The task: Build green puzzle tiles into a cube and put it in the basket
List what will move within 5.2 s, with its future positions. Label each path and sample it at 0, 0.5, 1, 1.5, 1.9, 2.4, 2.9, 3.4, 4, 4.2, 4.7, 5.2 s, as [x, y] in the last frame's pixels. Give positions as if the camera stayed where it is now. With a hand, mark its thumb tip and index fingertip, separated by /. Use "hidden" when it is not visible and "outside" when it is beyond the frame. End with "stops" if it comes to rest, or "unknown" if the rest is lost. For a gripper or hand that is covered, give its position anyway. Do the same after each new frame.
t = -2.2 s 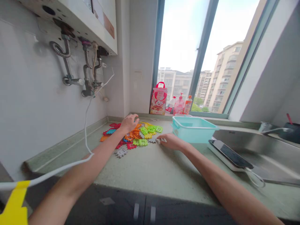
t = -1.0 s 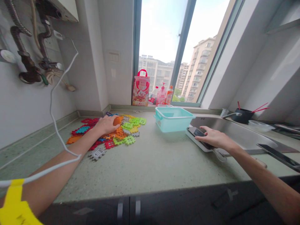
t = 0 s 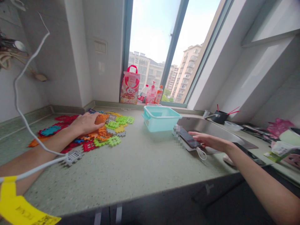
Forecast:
right hand: [194, 136]/[188, 133] [188, 124]/[181, 126] [192, 137]/[183, 124] [189, 131]/[183, 130] [190, 129]/[184, 130] [193, 128]/[190, 134] [193, 127]/[189, 132] [193, 125]/[187, 129] [192, 128]/[191, 125] [184, 133]/[188, 125] [182, 137]/[185, 124] [123, 133]/[119, 126]

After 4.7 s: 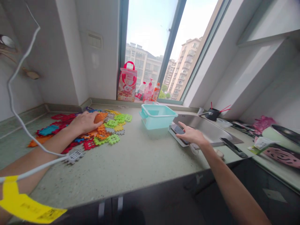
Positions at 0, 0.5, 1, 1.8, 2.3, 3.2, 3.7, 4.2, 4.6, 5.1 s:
stack of green puzzle tiles: [112, 139] [112, 139] [112, 139] [112, 139] [112, 139] [114, 141] [128, 134] [127, 136] [116, 138] [115, 142]
left hand: [104, 121]/[99, 114] [102, 121]/[96, 116] [91, 121]/[94, 116] [123, 135]/[127, 134] [112, 134]/[117, 132] [98, 145]/[98, 137] [109, 133]/[108, 129] [106, 124]/[100, 123] [106, 124]/[100, 121] [114, 124]/[111, 118]
right hand: [177, 134]/[181, 122] [123, 132]/[119, 125] [119, 131]/[115, 126] [130, 119]/[131, 114] [127, 130]/[124, 125] [112, 149]/[109, 143] [127, 137]/[126, 132] [128, 142]/[127, 135] [114, 144]/[115, 138] [115, 149]/[114, 141]

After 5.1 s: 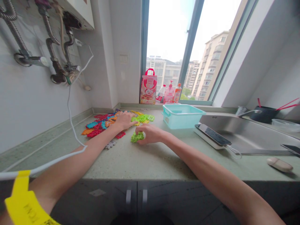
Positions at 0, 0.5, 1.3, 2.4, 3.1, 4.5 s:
stack of green puzzle tiles: [138, 137] [150, 120] [151, 119] [142, 132] [184, 102] [179, 122]
left hand: [137, 121]/[135, 117] [136, 122]/[133, 117] [141, 134]/[146, 125] [133, 126]/[130, 116] stops
right hand: [138, 142]/[137, 135] [148, 123]/[149, 119] [149, 121]/[151, 117] [143, 137]/[141, 130] [181, 106]/[185, 100] unknown

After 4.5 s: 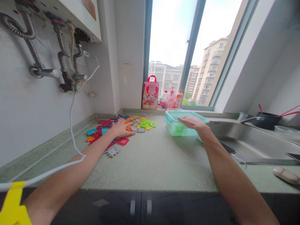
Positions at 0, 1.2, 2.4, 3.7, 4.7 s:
stack of green puzzle tiles: [148, 124] [148, 124] [146, 124] [160, 145] [160, 145]
left hand: [136, 133]/[132, 123] [148, 142]/[148, 145] [140, 130]/[138, 127] [148, 137]/[147, 138] [147, 142]/[151, 135]

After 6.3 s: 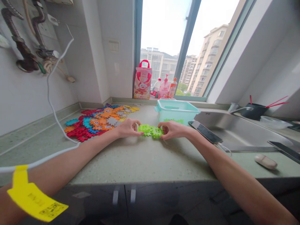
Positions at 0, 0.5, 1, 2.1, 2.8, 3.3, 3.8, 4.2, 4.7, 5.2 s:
left hand: [143, 134]/[141, 129] [145, 137]/[145, 130] [137, 140]/[140, 132] [142, 140]/[142, 133] [143, 141]/[137, 137] [145, 139]/[139, 139] [148, 137]/[137, 137] [145, 139]/[138, 139] [138, 137]/[138, 130] [138, 135]/[141, 125]
right hand: [162, 138]/[159, 131] [157, 130]/[155, 123] [155, 134]/[151, 127] [151, 133]/[152, 127] [150, 141]/[152, 133] [150, 141]/[159, 141] [150, 141]/[149, 127] [150, 140]/[153, 136] [150, 142]/[151, 132] [150, 137]/[155, 133]

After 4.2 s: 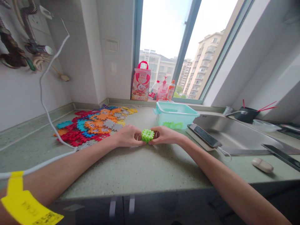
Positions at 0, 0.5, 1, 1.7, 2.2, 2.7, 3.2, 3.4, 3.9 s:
stack of green puzzle tiles: [148, 136] [148, 136] [149, 133] [172, 102] [174, 119] [176, 124] stops
left hand: [145, 143]/[137, 143] [137, 141]/[136, 133] [137, 139]/[139, 128] [137, 139]/[139, 128] [137, 140]/[139, 128] [138, 138]/[139, 128] [138, 135]/[137, 130] [137, 133]/[137, 129] [136, 132]/[137, 130]
right hand: [150, 144]/[152, 140] [149, 146]/[151, 136] [150, 141]/[155, 136] [171, 107]/[174, 107] [169, 118]/[171, 118] [156, 98]/[153, 96] [139, 132]/[136, 122] [139, 132]/[136, 128] [140, 133]/[136, 129]

